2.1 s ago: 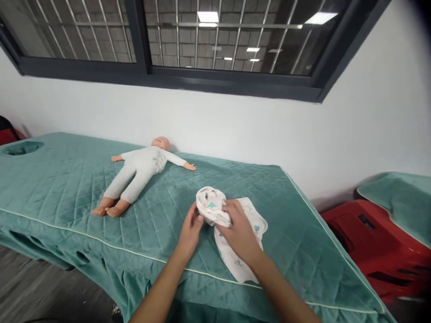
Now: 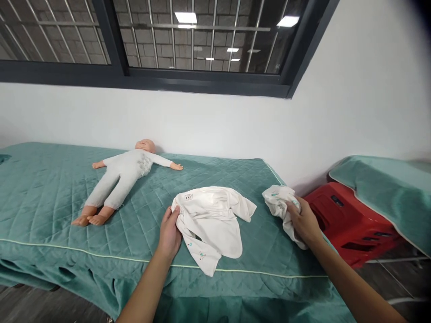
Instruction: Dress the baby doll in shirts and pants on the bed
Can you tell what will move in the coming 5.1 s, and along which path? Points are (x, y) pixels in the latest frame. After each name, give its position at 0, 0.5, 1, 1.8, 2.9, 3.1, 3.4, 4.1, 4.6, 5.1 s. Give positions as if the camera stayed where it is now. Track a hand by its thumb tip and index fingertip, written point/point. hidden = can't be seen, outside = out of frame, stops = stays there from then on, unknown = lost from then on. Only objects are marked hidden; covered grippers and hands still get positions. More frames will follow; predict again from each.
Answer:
white baby shirt: (211, 222) (214, 220) (201, 194) (212, 210) (210, 200) (211, 191) (210, 192) (210, 190) stops
left hand: (181, 206)/(180, 204) (192, 193)/(191, 193) (170, 165)/(177, 160) (174, 171)/(172, 171) (201, 178)/(196, 168) (202, 173)/(196, 164) (201, 173)/(195, 167) (201, 174)/(196, 169) (204, 183)/(196, 177) (204, 188)/(197, 181)
right hand: (288, 202)/(290, 196) (253, 192)/(253, 180) (219, 159)/(210, 160) (251, 177)/(245, 172) (217, 179)/(224, 169) (216, 174)/(223, 166) (215, 174)/(221, 170) (214, 174)/(222, 170) (213, 182)/(221, 175) (213, 192)/(220, 183)

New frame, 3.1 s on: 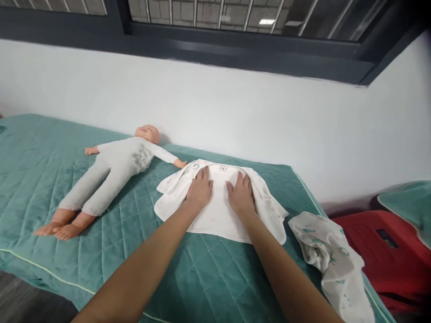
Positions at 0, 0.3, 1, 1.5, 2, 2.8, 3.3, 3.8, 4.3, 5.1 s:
white baby shirt: (220, 205) (219, 205) (219, 202) (219, 203) (219, 202) (220, 202) (222, 205) (225, 205) (231, 205) (232, 204)
left hand: (211, 180)/(206, 167) (211, 179)/(204, 168) (211, 180)/(204, 171) (212, 194)/(204, 182) (212, 202)/(204, 189) (164, 186)/(165, 179) (156, 166)/(155, 166) (173, 187)/(169, 186) (194, 215)/(195, 213) (202, 214)/(204, 213)
right hand: (230, 183)/(240, 173) (228, 182)/(236, 177) (227, 182)/(238, 176) (224, 193)/(236, 184) (223, 209)/(233, 196) (196, 189)/(202, 179) (200, 176)/(201, 170) (205, 177)/(205, 172) (214, 177)/(214, 169) (212, 178)/(215, 172)

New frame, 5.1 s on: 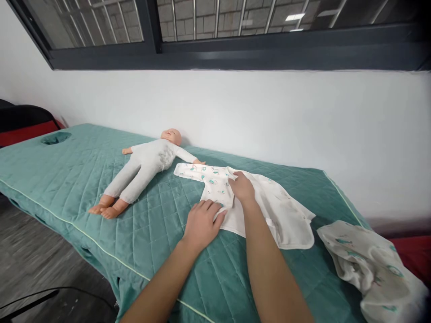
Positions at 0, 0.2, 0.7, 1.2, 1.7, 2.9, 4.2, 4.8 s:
white baby shirt: (251, 205) (249, 205) (244, 204) (239, 206) (243, 207) (234, 204) (233, 204) (238, 205)
left hand: (220, 211)/(221, 211) (201, 196)/(204, 205) (196, 204)/(200, 197) (225, 225)/(229, 227) (239, 220)/(235, 228) (249, 186)/(245, 181) (263, 189)/(256, 182) (271, 189)/(272, 183)
right hand: (230, 179)/(233, 174) (226, 173)/(228, 168) (222, 175)/(218, 173) (254, 195)/(253, 184) (288, 203)/(290, 202) (297, 206)/(301, 204) (327, 204)/(327, 194) (276, 198)/(274, 198)

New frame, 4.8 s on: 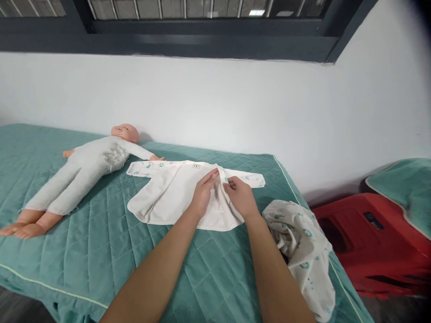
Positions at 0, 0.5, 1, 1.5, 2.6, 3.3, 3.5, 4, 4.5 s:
left hand: (217, 175)/(220, 169) (224, 187)/(228, 175) (227, 180)/(227, 172) (211, 180)/(211, 173) (178, 176)/(177, 162) (181, 176)/(182, 171) (187, 178)/(189, 172) (187, 184)/(182, 173) (152, 251)/(161, 222)
right hand: (225, 183)/(225, 184) (237, 184)/(235, 179) (241, 187)/(243, 186) (222, 187)/(221, 177) (206, 176)/(216, 165) (199, 179)/(205, 170) (195, 179)/(201, 172) (190, 184)/(204, 175) (172, 239)/(184, 215)

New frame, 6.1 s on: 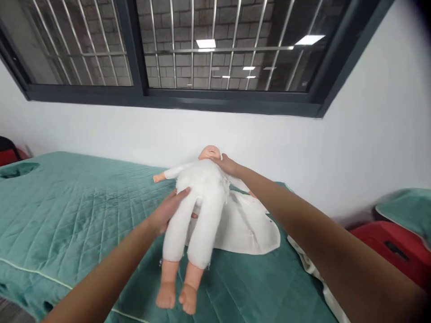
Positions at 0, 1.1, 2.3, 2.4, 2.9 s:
baby doll: (203, 184) (228, 210) (232, 212) stops
white baby shirt: (244, 224) (196, 228) (198, 225) (200, 225) (203, 228)
right hand: (210, 157)/(222, 155) (207, 188)/(203, 180) (199, 192)/(198, 185) stops

